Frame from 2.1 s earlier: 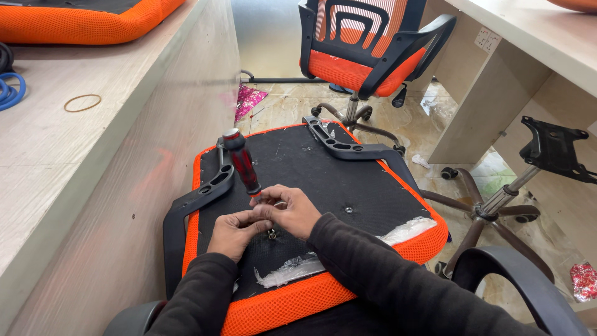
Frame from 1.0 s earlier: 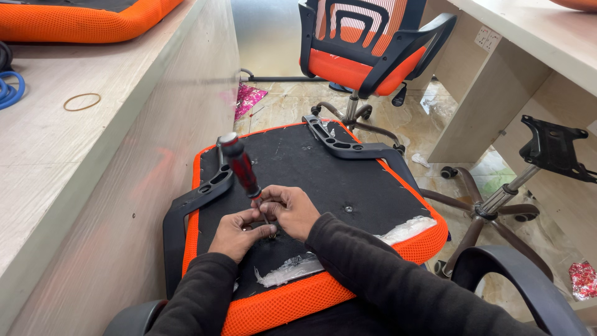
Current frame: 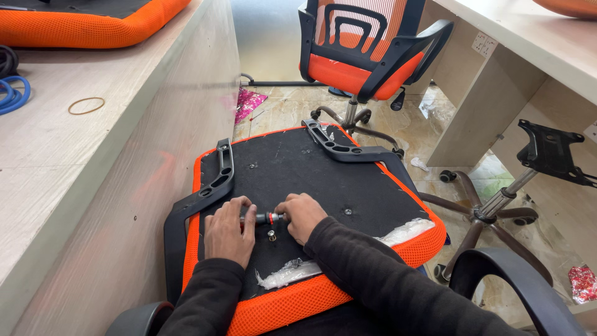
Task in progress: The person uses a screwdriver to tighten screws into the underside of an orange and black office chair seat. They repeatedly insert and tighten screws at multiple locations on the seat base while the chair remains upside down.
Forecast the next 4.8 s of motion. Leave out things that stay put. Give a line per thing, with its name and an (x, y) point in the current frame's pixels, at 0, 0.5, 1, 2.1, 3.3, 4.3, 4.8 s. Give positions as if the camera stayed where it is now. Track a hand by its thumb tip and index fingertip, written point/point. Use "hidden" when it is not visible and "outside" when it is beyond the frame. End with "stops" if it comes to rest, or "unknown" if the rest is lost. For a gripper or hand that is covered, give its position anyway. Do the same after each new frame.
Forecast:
right hand: (292, 219)/(276, 211) (260, 230)/(270, 225) (278, 248)/(262, 244) (263, 244)/(262, 237) (267, 245)/(267, 230) (280, 246)/(270, 241) (278, 242)/(264, 232)

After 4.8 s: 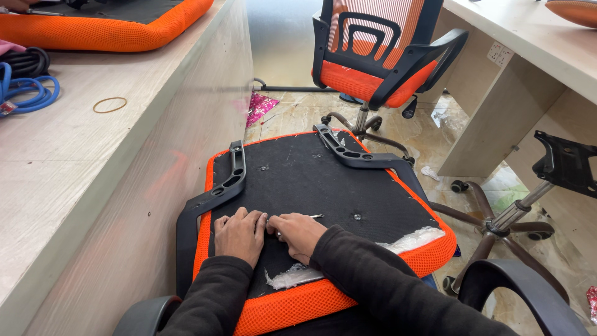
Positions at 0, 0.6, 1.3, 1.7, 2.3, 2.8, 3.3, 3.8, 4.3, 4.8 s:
silver screw: (279, 235) (278, 234) (279, 231) (280, 230) (280, 230) (280, 230) (280, 229) (279, 221) (268, 216) (258, 211)
left hand: (264, 217)/(260, 217) (264, 217)/(260, 217) (263, 216)/(260, 215) (263, 216)/(260, 216) (263, 216)/(260, 216) (263, 216)/(260, 215) (263, 217)/(260, 216) (263, 218)/(260, 216) (276, 231)/(272, 221) (264, 212)/(266, 224)
right hand: (287, 243)/(274, 232) (280, 239)/(271, 230) (278, 239)/(276, 227) (276, 240)/(272, 223) (282, 235)/(271, 222) (282, 238)/(273, 222) (282, 235)/(272, 215) (288, 223)/(268, 204) (273, 217)/(281, 213) (275, 229)/(268, 214)

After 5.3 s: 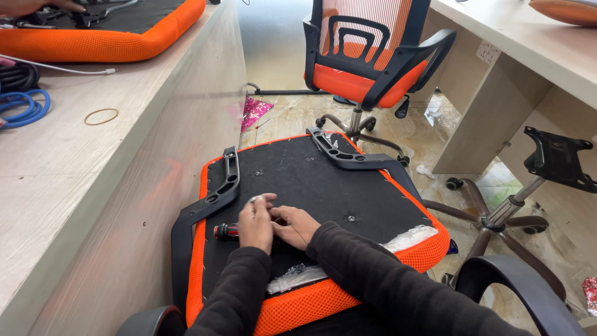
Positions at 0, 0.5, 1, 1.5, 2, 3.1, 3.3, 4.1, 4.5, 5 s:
red and black screwdriver: (235, 230) (235, 230) (235, 230) (235, 230) (265, 225) (267, 224) (266, 224) (266, 225) (263, 227) (261, 228)
silver screw: (254, 201) (262, 204) (258, 204) (233, 205) hidden hidden hidden hidden hidden hidden
left hand: (259, 197)/(274, 197) (269, 200)/(282, 194) (264, 198)/(275, 193) (239, 197)/(252, 191) (272, 229)/(263, 224) (264, 222)/(260, 224) stops
right hand: (268, 224)/(264, 217) (276, 216)/(274, 206) (272, 222)/(268, 212) (273, 222)/(279, 219) (286, 213)/(274, 209) (267, 245)/(272, 240) (269, 249)/(273, 243) (270, 246)/(275, 236) (269, 257)/(280, 245) (265, 249)/(272, 236)

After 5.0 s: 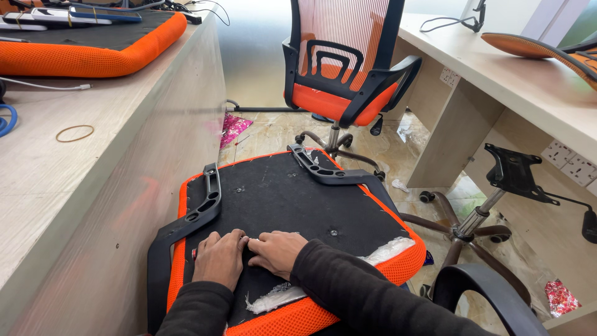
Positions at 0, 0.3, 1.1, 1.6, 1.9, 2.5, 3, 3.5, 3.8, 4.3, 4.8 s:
red and black screwdriver: (245, 243) (249, 243) (255, 241) (256, 238) (256, 238) (256, 240) (266, 184) (269, 188) (256, 201) (261, 203) (265, 203)
left hand: (245, 239)/(242, 242) (245, 239)/(241, 243) (248, 240)/(246, 238) (245, 237)/(242, 237) (244, 237)/(242, 236) (242, 238)/(242, 236) (269, 255)/(259, 257) stops
right hand: (249, 265)/(257, 251) (250, 270)/(264, 252) (256, 266)/(270, 256) (253, 269)/(259, 258) (254, 269)/(266, 255) (275, 244)/(271, 237) (268, 216)/(264, 215) (260, 228)/(260, 221) (259, 236)/(258, 230) stops

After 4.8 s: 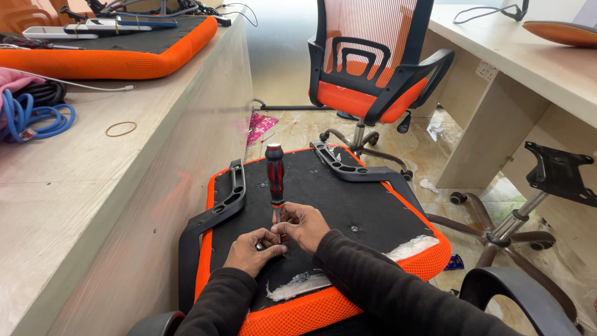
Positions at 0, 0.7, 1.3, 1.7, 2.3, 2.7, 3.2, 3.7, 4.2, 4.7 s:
red and black screwdriver: (277, 190) (271, 190) (272, 190) (267, 190) (267, 193) (271, 194) (264, 196) (267, 196) (269, 195) (263, 198)

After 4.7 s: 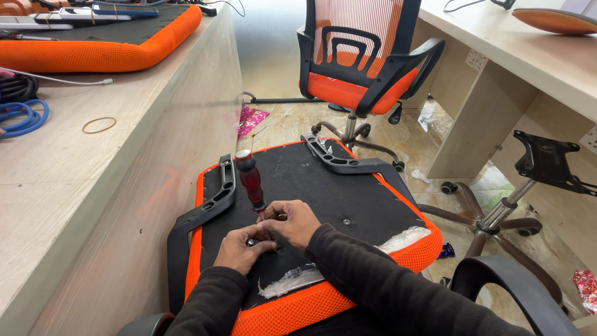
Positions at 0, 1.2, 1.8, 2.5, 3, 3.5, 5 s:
red and black screwdriver: (255, 194) (256, 195) (250, 196) (254, 198) (265, 200) (257, 195) (340, 153)
left hand: (272, 246)/(272, 240) (275, 249)/(272, 239) (278, 248)/(271, 239) (270, 244)/(275, 240) (274, 247)/(273, 242) (273, 245)/(274, 241) (340, 230)/(347, 226)
right hand: (262, 225)/(261, 221) (263, 223)/(257, 221) (262, 223)/(255, 219) (259, 223)/(256, 218) (256, 219)/(263, 205) (265, 216)/(254, 201) (334, 164)/(334, 159)

